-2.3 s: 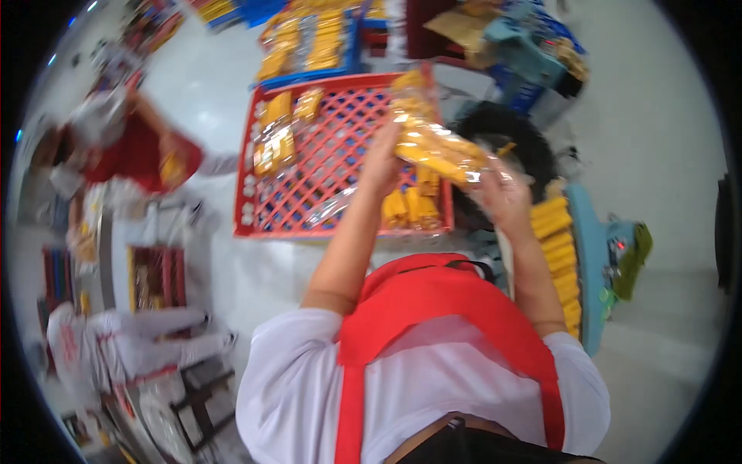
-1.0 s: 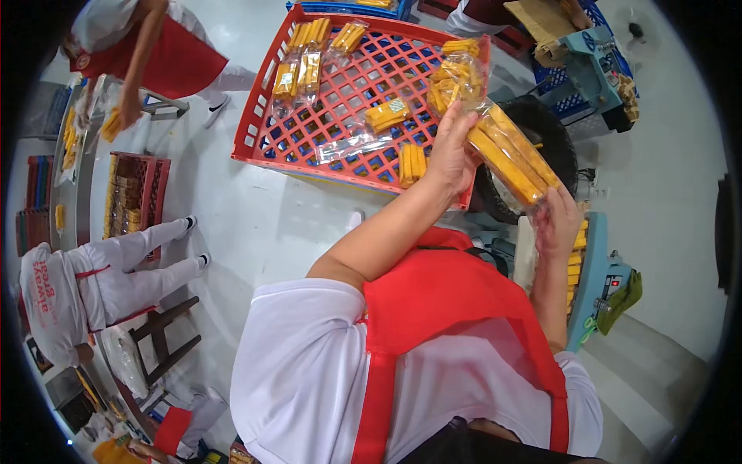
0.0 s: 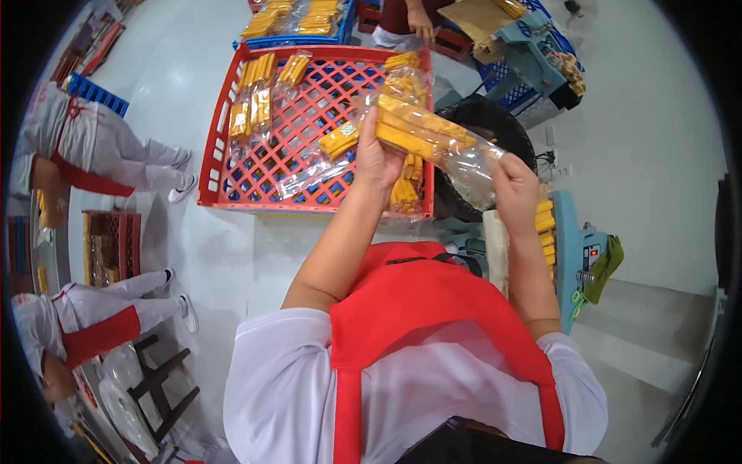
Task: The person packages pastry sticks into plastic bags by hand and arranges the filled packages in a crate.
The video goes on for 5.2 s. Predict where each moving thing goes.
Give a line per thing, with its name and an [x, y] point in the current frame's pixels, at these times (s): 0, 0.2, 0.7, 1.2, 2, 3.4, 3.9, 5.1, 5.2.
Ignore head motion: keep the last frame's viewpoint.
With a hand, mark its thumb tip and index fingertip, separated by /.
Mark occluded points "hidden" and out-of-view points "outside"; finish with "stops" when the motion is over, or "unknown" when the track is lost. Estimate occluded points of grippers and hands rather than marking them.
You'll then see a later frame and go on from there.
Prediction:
clear bag of yellow pastry sticks: [423, 133] [430, 134] [441, 150] [436, 145] [419, 135] [424, 139] [431, 146] [419, 144] [432, 146]
yellow pastry stick: hidden hidden hidden hidden hidden [452, 125] [458, 139] [484, 142] [507, 148]
yellow pastry stick: hidden hidden hidden hidden hidden [449, 140] [460, 159] [484, 161] [502, 166]
left hand: [372, 109]/[395, 100] [376, 111]/[397, 100] [411, 134]/[420, 122] [388, 116]/[403, 108] [362, 111]/[379, 103] [367, 124]/[391, 117] [372, 125]/[395, 115] [367, 130]/[389, 123] [379, 130]/[400, 125]
right hand: [489, 163]/[487, 148] [477, 169]/[480, 145] [490, 172]/[484, 156] [481, 171]/[480, 150] [472, 168]/[473, 142] [479, 151]/[482, 123] [467, 175]/[492, 128] [514, 153]/[514, 139] [533, 159]/[534, 144]

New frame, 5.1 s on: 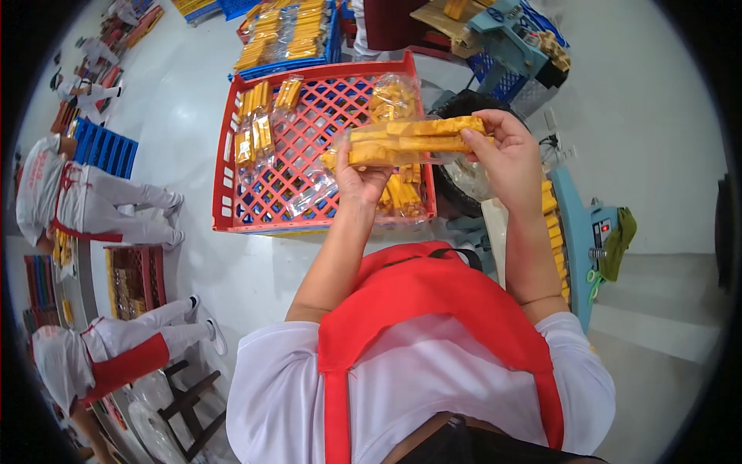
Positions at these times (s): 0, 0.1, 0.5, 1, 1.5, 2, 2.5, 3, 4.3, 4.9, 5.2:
clear bag of yellow pastry sticks: [388, 143] [400, 143] [464, 140] [510, 157] [512, 149] [544, 148] [549, 156] [507, 134] [507, 103] [504, 109] [508, 102]
yellow pastry stick: [438, 126] [462, 127] [580, 219] [560, 239] [585, 232] [559, 185] hidden hidden hidden hidden hidden
yellow pastry stick: [441, 144] [458, 145] [576, 226] [552, 260] [552, 260] [552, 260] [552, 259] [553, 259] [566, 164] [554, 164] [565, 177]
left hand: [345, 139]/[367, 129] [356, 138]/[377, 130] [436, 116]/[456, 117] [496, 126]/[508, 134] [497, 120]/[511, 127] [518, 116]/[528, 121] [537, 132]/[541, 130] [497, 107]/[503, 106] [496, 84]/[496, 75] [495, 96]/[495, 86] [493, 74]/[502, 65]
right hand: [469, 130]/[469, 118] [490, 132]/[491, 118] [594, 238]/[597, 231] [572, 259]/[576, 255] [598, 260]/[611, 252] [562, 225]/[582, 222] [553, 216]/[559, 204] [558, 279]/[565, 262] [567, 205]/[578, 189] [551, 203]/[560, 188] [570, 218]/[582, 197]

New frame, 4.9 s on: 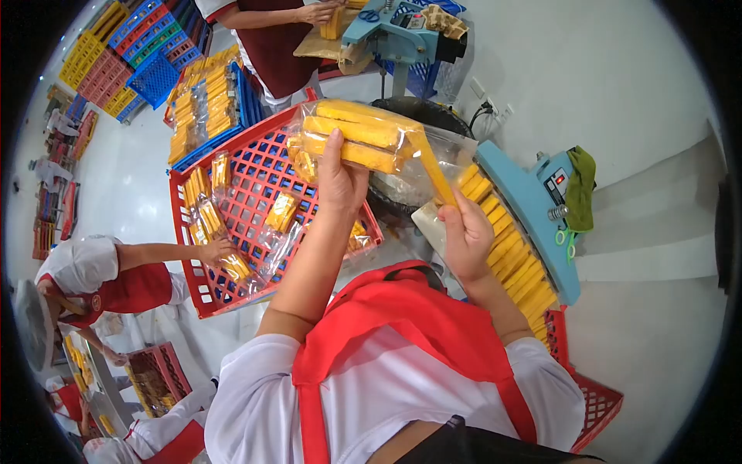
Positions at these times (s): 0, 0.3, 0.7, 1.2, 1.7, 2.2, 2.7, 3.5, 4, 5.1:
clear bag of yellow pastry sticks: [357, 136] [342, 136] [352, 144] [330, 142] [329, 140] [332, 153] [317, 183] [312, 204] [284, 221] [261, 232]
yellow pastry stick: [432, 167] [436, 183] [428, 177] [425, 191] [424, 190] [427, 179] [416, 190] [377, 174] [357, 178] [294, 184]
left hand: [336, 132]/[342, 115] [306, 122]/[324, 98] [310, 130]/[326, 111] [292, 125]/[313, 105] [292, 126]/[312, 105] [248, 146]/[265, 106] [278, 197]/[275, 127] [298, 239]/[270, 172] [247, 262]/[226, 190] [239, 286]/[195, 232]
right hand: [448, 208]/[454, 186] [468, 221]/[472, 193] [439, 221]/[449, 197] [450, 229]/[450, 204] [451, 228]/[452, 204] [462, 209]/[459, 189] [460, 209]/[455, 188] [428, 175]/[409, 164] [411, 191]/[416, 162] [342, 187]/[337, 161]

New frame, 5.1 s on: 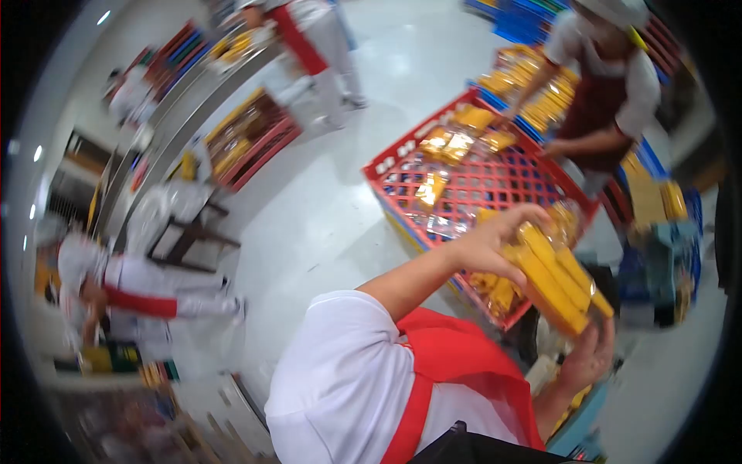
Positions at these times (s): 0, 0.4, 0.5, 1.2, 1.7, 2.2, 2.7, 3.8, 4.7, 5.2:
clear bag of yellow pastry sticks: [554, 278] [492, 252] [478, 257] [486, 245] [592, 302] [597, 357] [612, 351] [597, 345] [504, 302] [501, 290]
yellow pastry stick: [586, 284] [525, 236] [489, 236] hidden hidden hidden hidden hidden hidden hidden
left hand: [523, 288]/[546, 216] [458, 275]/[468, 194] [450, 279]/[458, 197] [455, 234]/[458, 186] [555, 272]/[551, 212] [609, 345]/[607, 360] [620, 348]/[631, 344] [615, 319]/[612, 343] [403, 261]/[399, 263] [356, 312]/[351, 310]
right hand: [593, 328]/[605, 312] [549, 292]/[558, 264] [532, 289]/[534, 259] [535, 305]/[527, 288] [606, 319]/[607, 317] [614, 365]/[630, 355] [605, 380]/[607, 354] [635, 346]/[625, 334] [515, 299]/[511, 306] [514, 262]/[511, 267]

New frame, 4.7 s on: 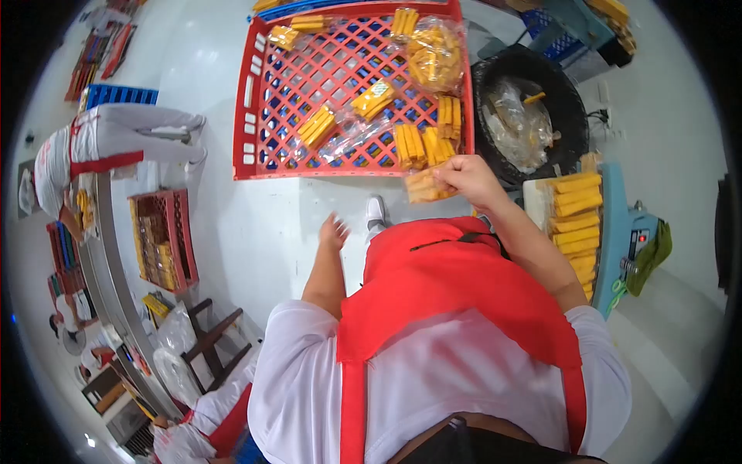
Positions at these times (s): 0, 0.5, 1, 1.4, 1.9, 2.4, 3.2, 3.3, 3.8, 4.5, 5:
clear bag of yellow pastry sticks: [429, 183] [436, 150] [412, 149] [419, 149] [428, 150] stops
green cloth: [650, 255] [650, 255] [650, 255] [650, 255] [650, 255] [652, 253] [263, 155] [241, 174] [228, 197] [229, 208] [230, 217]
left hand: [332, 212]/[332, 213] [341, 286]/[337, 286] [328, 286]/[319, 284] [402, 165]/[388, 135] [405, 114]/[404, 92] [409, 114]/[401, 94] [212, 128]/[235, 103] [196, 171]/[221, 141] [214, 193]/[220, 168] [214, 205]/[225, 176] [217, 188]/[227, 170]
right hand: [436, 171]/[440, 180] [421, 119]/[422, 125] [414, 144]/[420, 152] [386, 122]/[369, 141] [645, 270]/[656, 264] [667, 252]/[662, 255] [210, 182]/[214, 164] [208, 218]/[208, 196] [228, 220]/[224, 192] [236, 260]/[236, 206] [227, 245]/[201, 211]

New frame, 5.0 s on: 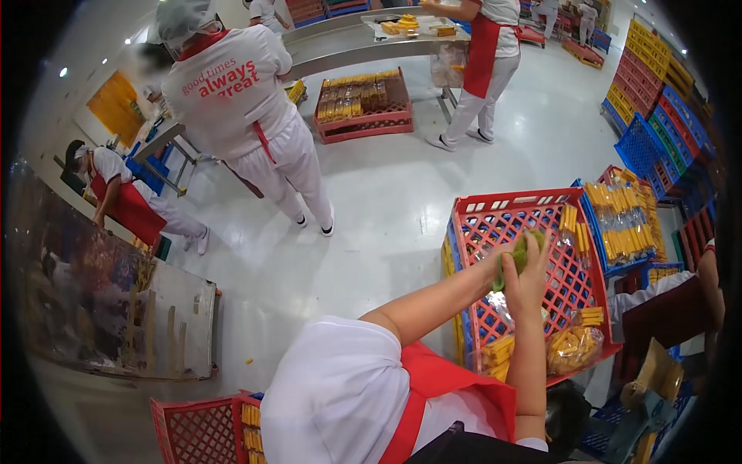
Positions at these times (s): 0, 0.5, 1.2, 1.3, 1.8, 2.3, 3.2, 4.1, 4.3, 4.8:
green cloth: [519, 255] [547, 281] outside hidden outside stops
clear bag of yellow pastry sticks: [532, 309] [532, 309] [532, 309] [532, 309] [532, 309] [532, 309] [561, 347] [614, 365] [615, 371] [608, 376]
left hand: [525, 235]/[539, 245] [561, 270]/[556, 264] [512, 388]/[526, 381] [489, 357]/[504, 351] [463, 330]/[466, 318] [507, 313]/[526, 298] [570, 336]/[565, 343] [612, 360]/[624, 347] [616, 362]/[628, 348] [614, 361]/[615, 372]
right hand: [508, 256]/[528, 234] [544, 281]/[559, 271] outside unknown

